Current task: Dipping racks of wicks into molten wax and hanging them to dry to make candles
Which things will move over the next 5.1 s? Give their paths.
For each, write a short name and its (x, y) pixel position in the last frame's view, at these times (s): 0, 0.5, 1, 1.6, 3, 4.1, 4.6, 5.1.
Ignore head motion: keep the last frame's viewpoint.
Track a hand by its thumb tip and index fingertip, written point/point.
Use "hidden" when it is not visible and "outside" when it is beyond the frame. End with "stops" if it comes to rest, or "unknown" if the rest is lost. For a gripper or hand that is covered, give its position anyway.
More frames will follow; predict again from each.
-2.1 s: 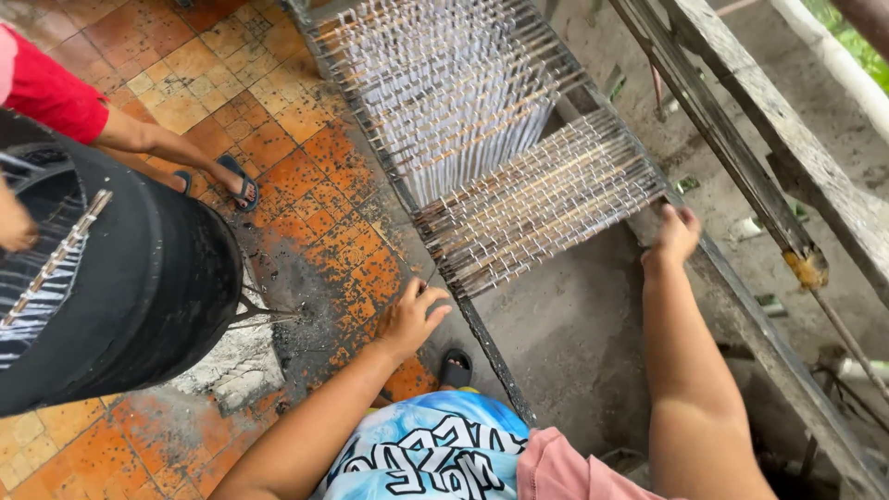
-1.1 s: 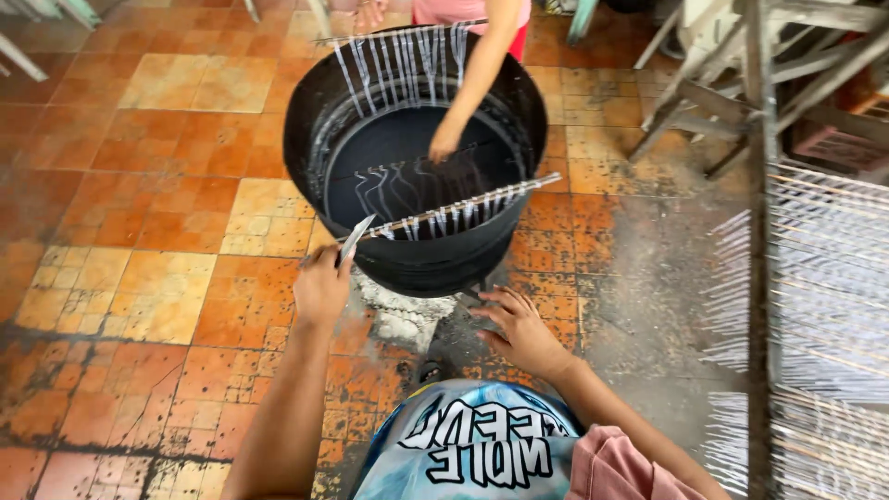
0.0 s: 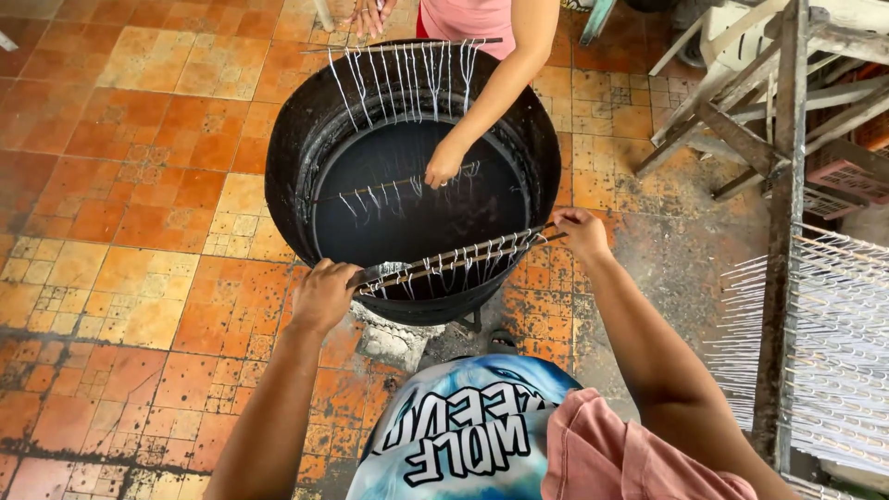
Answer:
metal knife: (372, 274) (375, 268) (366, 235) (334, 185) hidden hidden hidden outside
rod with hanging white wicks: (447, 257) (447, 248) (449, 208) (441, 152) hidden hidden hidden hidden
left hand: (355, 285)/(359, 276) (354, 279)/(358, 270) (343, 250)/(347, 244) (313, 196)/(312, 202) unknown
right hand: (555, 220)/(556, 213) (551, 210)/(556, 209) (512, 222)/(511, 213) (455, 298)/(454, 259) (455, 291)/(459, 249) (394, 292)/(403, 284) (399, 249)/(396, 252) (393, 253)/(400, 256)

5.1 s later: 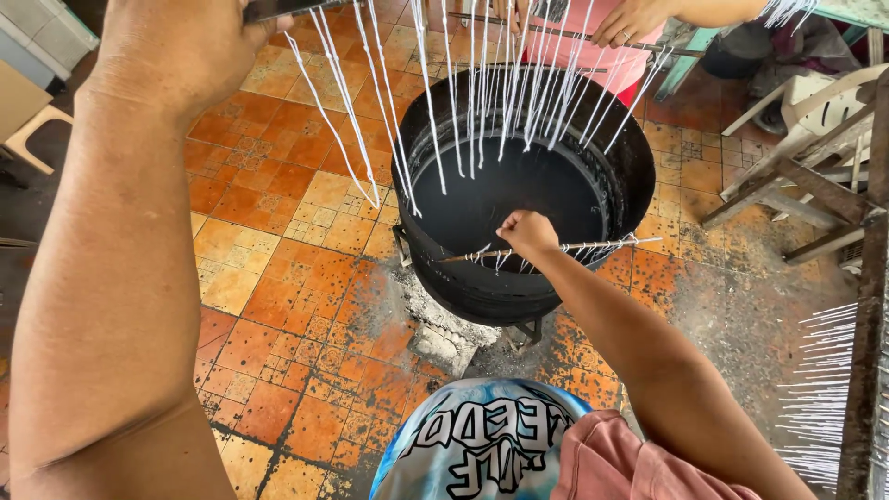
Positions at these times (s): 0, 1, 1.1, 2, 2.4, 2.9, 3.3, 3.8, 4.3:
metal knife: (285, 6) (329, 140) (339, 162) (565, 375) (521, 382) (478, 383) (508, 393) (470, 370) (486, 374)
rod with hanging white wicks: hidden (526, 135) (548, 160) (403, 358) (340, 369) (344, 380) (359, 370) (359, 373) (355, 377)
left hand: (287, 25)/(234, 19) (322, 165)/(308, 157) (334, 189)/(314, 184) (533, 390)/(538, 377) (495, 394)/(494, 384) (455, 403)/(447, 390) (486, 402)/(481, 392) (442, 394)/(434, 379) (458, 393)/(455, 377)
right hand: (499, 230)/(504, 234) (771, 118)/(745, 92) (781, 144)/(761, 126) (589, 376)/(611, 366) (527, 379)/(550, 376) (534, 394)/(550, 384) (539, 385)/(549, 384) (543, 387)/(552, 386) (532, 387)/(541, 386)

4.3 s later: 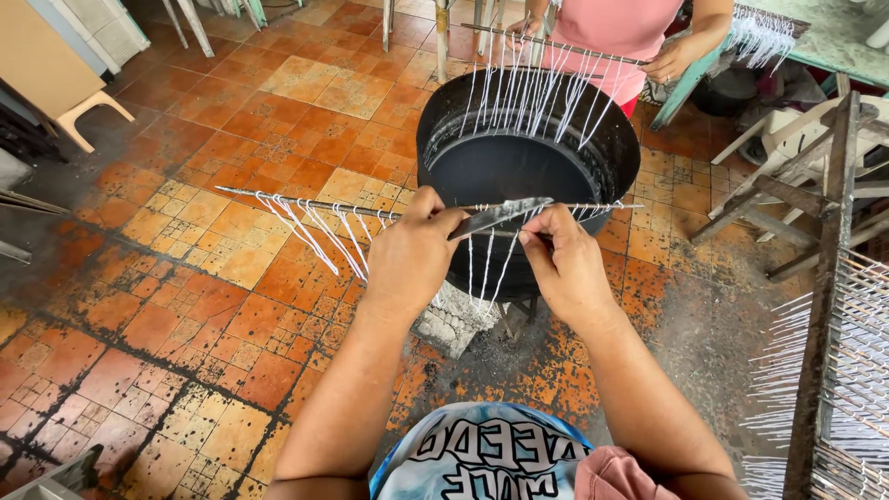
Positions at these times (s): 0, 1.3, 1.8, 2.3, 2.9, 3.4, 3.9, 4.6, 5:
metal knife: (489, 218) (448, 196) (424, 187) (403, 176) (390, 181) (362, 176) (381, 177) (375, 223) (525, 224)
rod with hanging white wicks: (389, 215) (404, 209) (404, 208) (403, 204) (398, 205) (403, 203) (408, 200) (438, 170) (452, 149)
left hand: (467, 233)/(465, 221) (427, 217)/(424, 205) (398, 207)/(394, 205) (385, 201)/(376, 191) (371, 207)/(365, 197) (345, 198)/(338, 191) (364, 200)/(362, 195) (369, 270)/(369, 268) (491, 296)/(509, 238)
right hand: (523, 238)/(530, 234) (538, 227)/(541, 223) (544, 225)/(548, 223) (555, 223)/(557, 222) (560, 222)/(560, 221) (565, 220)/(565, 221) (570, 219)/(570, 220) (604, 205)/(604, 204) (599, 192)/(604, 188)

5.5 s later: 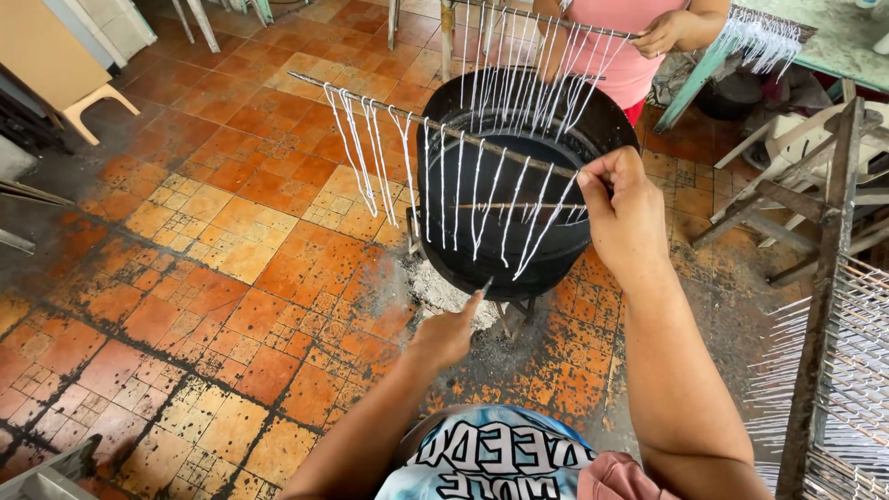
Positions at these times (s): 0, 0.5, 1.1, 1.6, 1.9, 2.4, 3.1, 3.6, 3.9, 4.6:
metal knife: (485, 287) (469, 260) (392, 214) (399, 195) (406, 248) (377, 236) (383, 196) (360, 198) (345, 191) (368, 187)
rod with hanging white wicks: (444, 129) (434, 134) (440, 144) (438, 152) (446, 142) (465, 154) (474, 185) (477, 184) (479, 182) (484, 180)
left hand: (458, 333)/(473, 295) (446, 303)/(469, 260) (378, 255)/(384, 208) (376, 237)/(396, 190) (385, 285)/(411, 240) (368, 269)/(367, 227) (370, 247)/(377, 191) (353, 244)/(350, 185) (337, 239)/(338, 179) (356, 234)/(364, 176)
right hand: (587, 177)/(591, 175) (583, 181)/(587, 177) (594, 189)/(597, 189) (595, 197)/(598, 199) (608, 189)/(613, 189) (620, 200)/(626, 202) (623, 225)/(627, 227) (628, 226)/(632, 228) (635, 224)/(640, 227) (640, 223)/(643, 225)

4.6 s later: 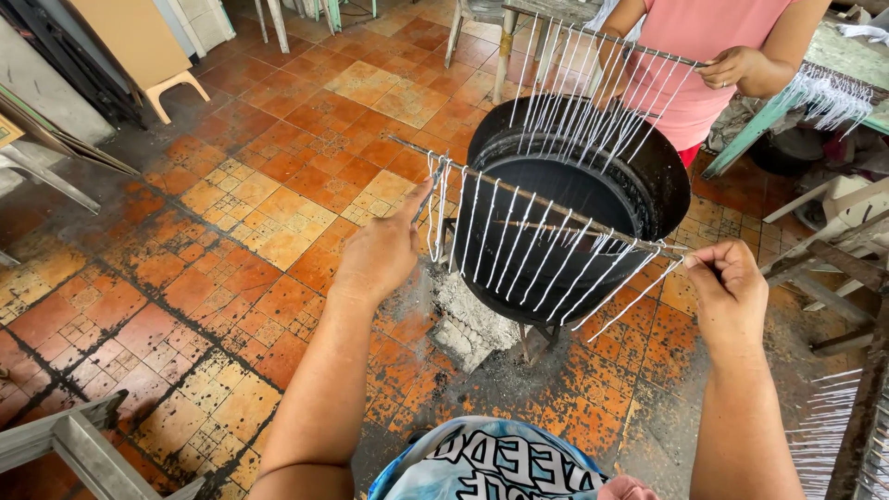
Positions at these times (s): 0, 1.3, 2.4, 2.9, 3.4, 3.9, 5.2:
metal knife: (429, 187) (443, 287) (431, 235) (425, 251) (493, 246) (488, 247) (451, 226)
rod with hanging white wicks: (536, 197) (569, 152) (561, 168) (564, 177) (526, 215) (506, 231) (509, 225)
left hand: (412, 230)/(427, 177) (426, 311)/(444, 282) (446, 230)/(446, 224) (451, 249)/(437, 231) (474, 258)/(487, 217) (466, 260)/(474, 216) (443, 245)/(430, 197)
right hand: (691, 260)/(694, 263) (750, 226)/(760, 222) (750, 237)/(763, 235) (742, 246)/(750, 243) (667, 273)/(670, 274) (649, 279)/(651, 282) (657, 277)/(659, 280)

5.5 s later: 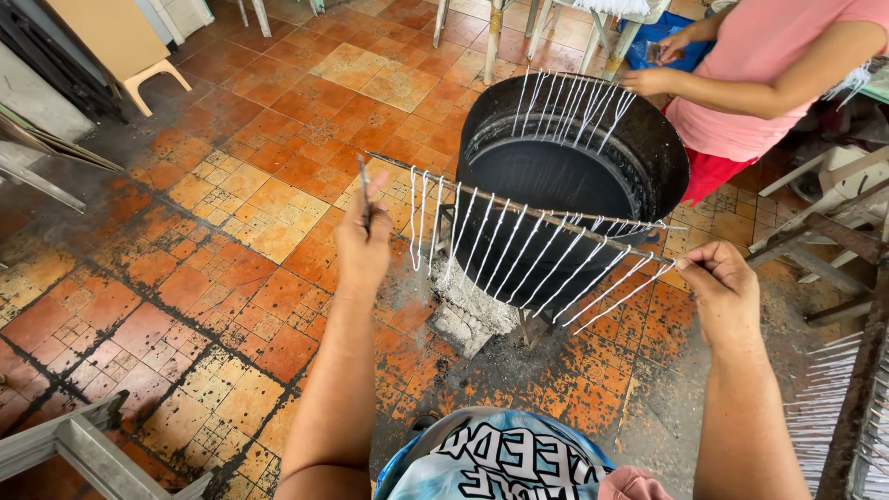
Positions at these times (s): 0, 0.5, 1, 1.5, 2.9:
metal knife: (364, 189) (461, 122) (650, 167) outside outside
rod with hanging white wicks: (521, 208) (601, 225) (736, 329) outside outside
left hand: (384, 215)/(382, 175) (477, 153)/(472, 124) (633, 202)/(630, 189) (872, 340)/outside outside
right hand: (680, 262)/(686, 262) (781, 327)/(793, 325) outside outside outside

